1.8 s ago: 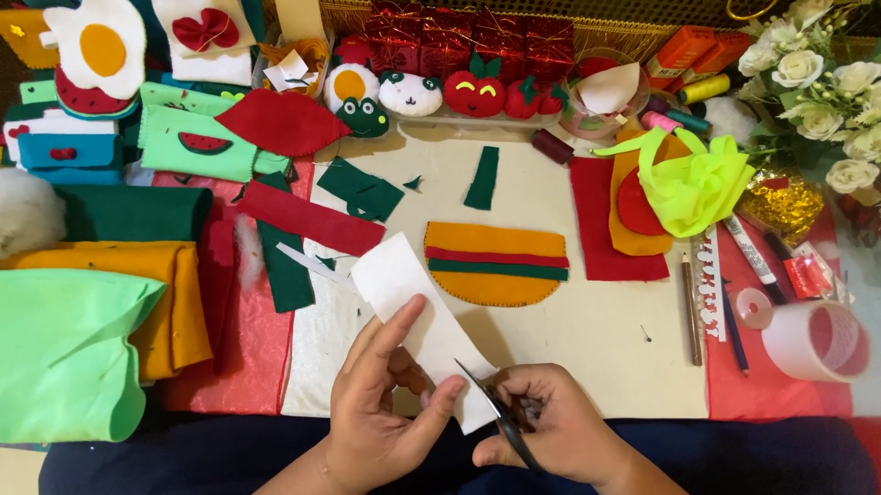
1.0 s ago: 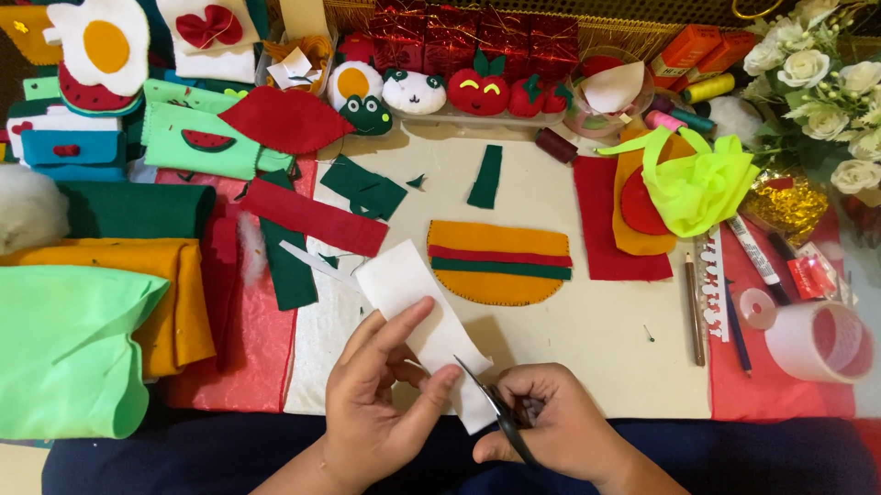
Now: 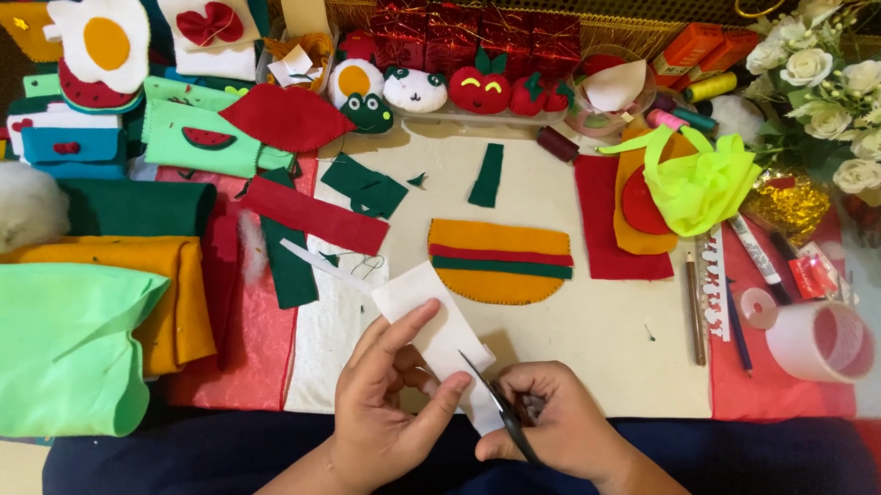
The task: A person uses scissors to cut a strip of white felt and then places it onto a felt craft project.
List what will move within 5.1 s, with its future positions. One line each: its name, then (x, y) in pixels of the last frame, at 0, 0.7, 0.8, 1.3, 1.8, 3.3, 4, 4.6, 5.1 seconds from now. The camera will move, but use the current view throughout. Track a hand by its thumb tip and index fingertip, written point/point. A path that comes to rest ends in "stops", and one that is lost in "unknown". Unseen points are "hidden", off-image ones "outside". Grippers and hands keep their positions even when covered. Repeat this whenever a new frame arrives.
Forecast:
wide white felt piece: (435, 333) (444, 337) (444, 338) (437, 335) (445, 342) (452, 352) (447, 358) (451, 363) (451, 369)
left hand: (467, 379)/(428, 300) (468, 379)/(437, 304) (471, 381)/(436, 303) (451, 365)/(430, 305) (468, 376)/(436, 304) (461, 370)/(444, 318) (445, 357)/(402, 301) (453, 362)/(412, 312) (451, 366)/(418, 313)
right hand: (476, 449)/(516, 426) (478, 449)/(510, 425) (479, 448)/(506, 426) (472, 441)/(522, 424) (474, 440)/(520, 424) (466, 434)/(521, 424) (472, 443)/(516, 422) stops

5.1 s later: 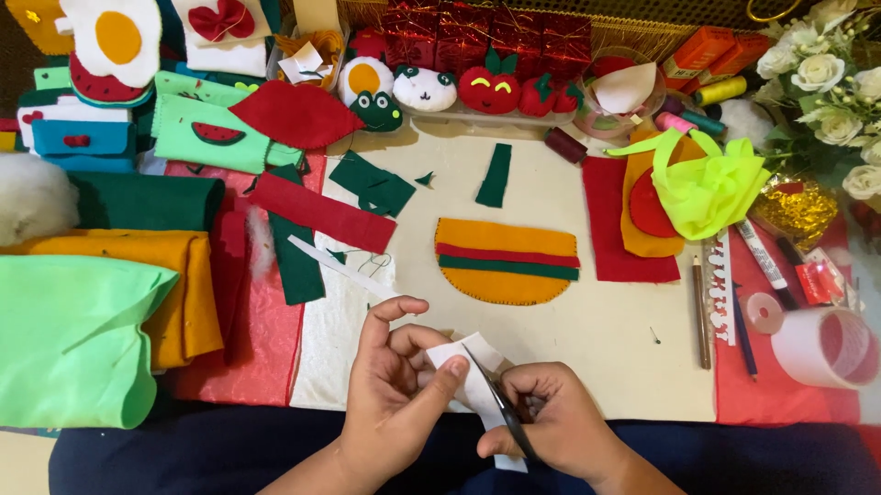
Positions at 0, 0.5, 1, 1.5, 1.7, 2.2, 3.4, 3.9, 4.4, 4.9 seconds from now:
black-handled scissors: (504, 406) (498, 408) (497, 405) (607, 340) (605, 336) (571, 307) stops
wide white felt piece: (457, 368) (453, 376) (451, 377) (323, 264) (315, 257) stops
narrow white felt strip: hidden hidden (521, 333) (521, 333) (521, 333) (510, 347) (510, 275) (510, 273) (514, 277) (509, 273)
left hand: (460, 365)/(427, 312) (459, 368)/(431, 321) (458, 365)/(429, 319) (358, 264)/(319, 226) (495, 387)/(481, 371) (478, 347)/(480, 334) (448, 268)/(422, 252) (444, 264)/(422, 258) (462, 291)/(494, 261) (441, 258)/(453, 241)
right hand: (479, 444)/(522, 423) (476, 450)/(527, 427) (471, 438)/(526, 426) (595, 377)/(596, 316) (611, 371)/(617, 316) (533, 369)/(533, 356) (571, 278)/(577, 286) (570, 276)/(583, 288) (559, 297)/(541, 263) (562, 286)/(564, 256)

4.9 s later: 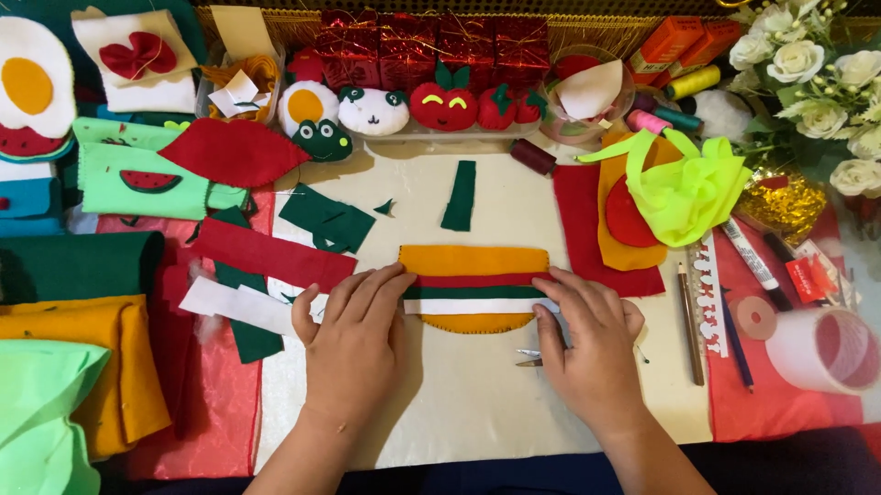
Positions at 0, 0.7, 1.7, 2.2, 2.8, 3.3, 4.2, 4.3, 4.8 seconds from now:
narrow white felt strip: (478, 307) (479, 305) (480, 306) (480, 306) (480, 306) (482, 308) (483, 316) (488, 325) (533, 316)
thin red felt strip: (476, 281) (476, 281) (474, 279) (153, 198) (135, 212) stops
thin dark green felt strip: (476, 293) (476, 293) (476, 293) (476, 293) (476, 293) (480, 292) (497, 287) stops
left hand: (400, 302)/(413, 280) (391, 311)/(420, 293) (383, 301)/(409, 279) (161, 291)/(48, 233) (418, 315)/(429, 305) (410, 314)/(409, 282) (416, 335)/(410, 315) (389, 319)/(389, 295) (311, 281)/(314, 268)
right hand: (537, 314)/(537, 282) (540, 311)/(541, 275) (538, 312)/(539, 275) (548, 314)/(547, 292) (545, 307)/(554, 285) (555, 303)/(556, 295) (556, 326)/(556, 322) (565, 335)/(568, 328) (602, 320)/(592, 303)

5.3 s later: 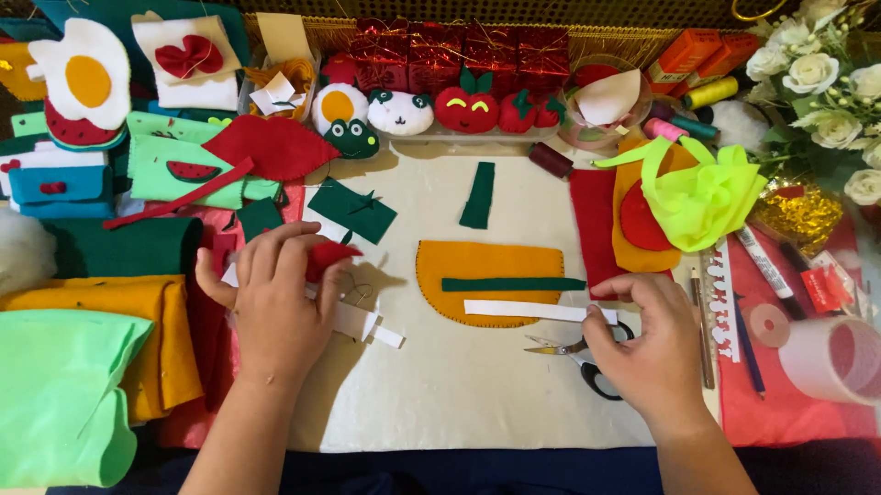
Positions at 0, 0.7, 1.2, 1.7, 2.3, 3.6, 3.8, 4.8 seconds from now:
narrow white felt strip: (540, 311) (542, 308) (542, 308) (541, 311) (540, 318) (548, 309) (548, 309) (633, 269)
wide red felt rectangle: (306, 256) (462, 352) (435, 316) (415, 310) (419, 304) (427, 303) (431, 306) (411, 300)
left hand: (338, 258)/(320, 240) (491, 451)/(454, 370) (455, 375)/(428, 293) (445, 361)/(399, 278) (455, 367)/(414, 282) (453, 360)/(431, 287) (457, 362)/(434, 290) (433, 346)/(395, 262)
right hand: (593, 309)/(596, 294) (525, 374)/(515, 370) (495, 391)/(504, 324) (572, 326)/(573, 318) (566, 330)/(568, 325) (559, 326)/(555, 306) (558, 327)/(555, 306) (630, 342)/(635, 284)

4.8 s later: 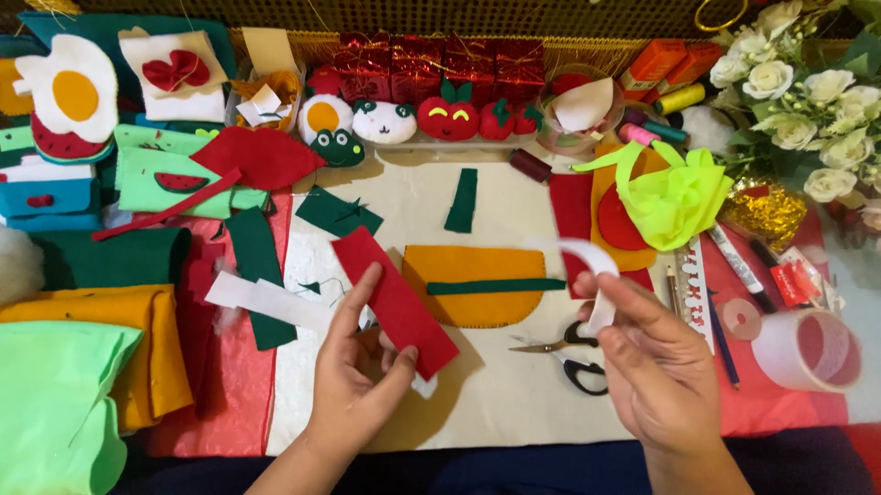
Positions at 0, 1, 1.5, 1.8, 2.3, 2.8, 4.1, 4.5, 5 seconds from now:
narrow white felt strip: (603, 268) (418, 349) (472, 344) (480, 384) (493, 381) (478, 374) (465, 372) stops
wide red felt rectangle: (395, 302) (415, 342) (462, 348) (475, 387) (486, 384) (476, 385) (468, 382) stops
left hand: (418, 347)/(381, 267) (390, 343)/(381, 303) (412, 340)/(416, 329) (436, 368)/(406, 315) (447, 398)/(453, 370) (424, 381)/(430, 374) (428, 386)/(438, 362) (436, 393)/(450, 356) (501, 444)/(495, 365)
right hand: (603, 338)/(606, 282) (471, 405)/(478, 359) (537, 349)/(554, 316) (530, 377)/(522, 339) (535, 377)/(529, 349) (532, 375)/(541, 376) (504, 384)/(491, 350) (499, 383)/(486, 352) (528, 377)/(509, 353)

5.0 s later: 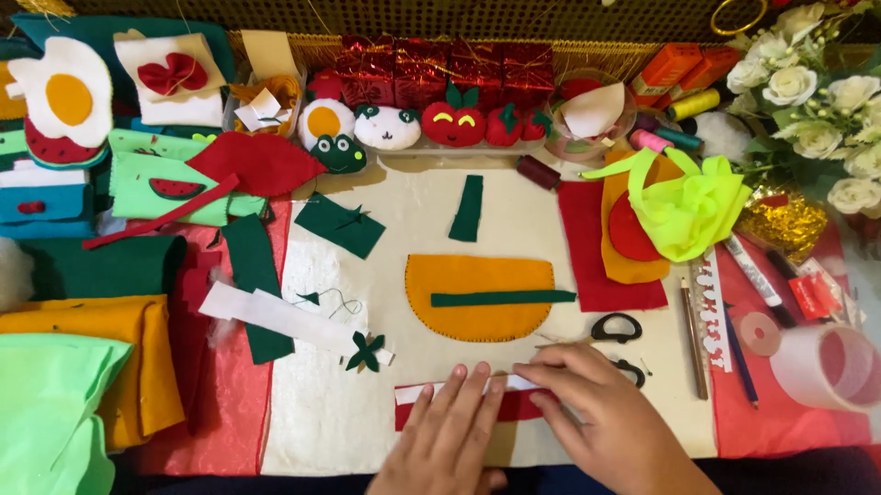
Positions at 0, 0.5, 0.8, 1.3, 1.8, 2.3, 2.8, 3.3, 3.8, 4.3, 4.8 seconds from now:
left hand: (505, 464)/(499, 383) (489, 432)/(501, 399) (484, 429)/(499, 396) (482, 425)/(492, 389) (494, 426)/(501, 392) (428, 429)/(458, 361) (419, 406)/(439, 358) (428, 404)/(438, 347) (429, 403)/(426, 336) (430, 403)/(438, 345) (427, 411)/(445, 361)
right hand: (534, 395)/(514, 370) (545, 379)/(531, 350) (541, 381)/(519, 358) (538, 379)/(519, 359) (516, 399)/(498, 382) (534, 393)/(510, 384) (532, 392)/(510, 385) (531, 393)/(509, 386) (527, 393)/(508, 385) (520, 392)/(508, 369) (526, 395)/(499, 370)

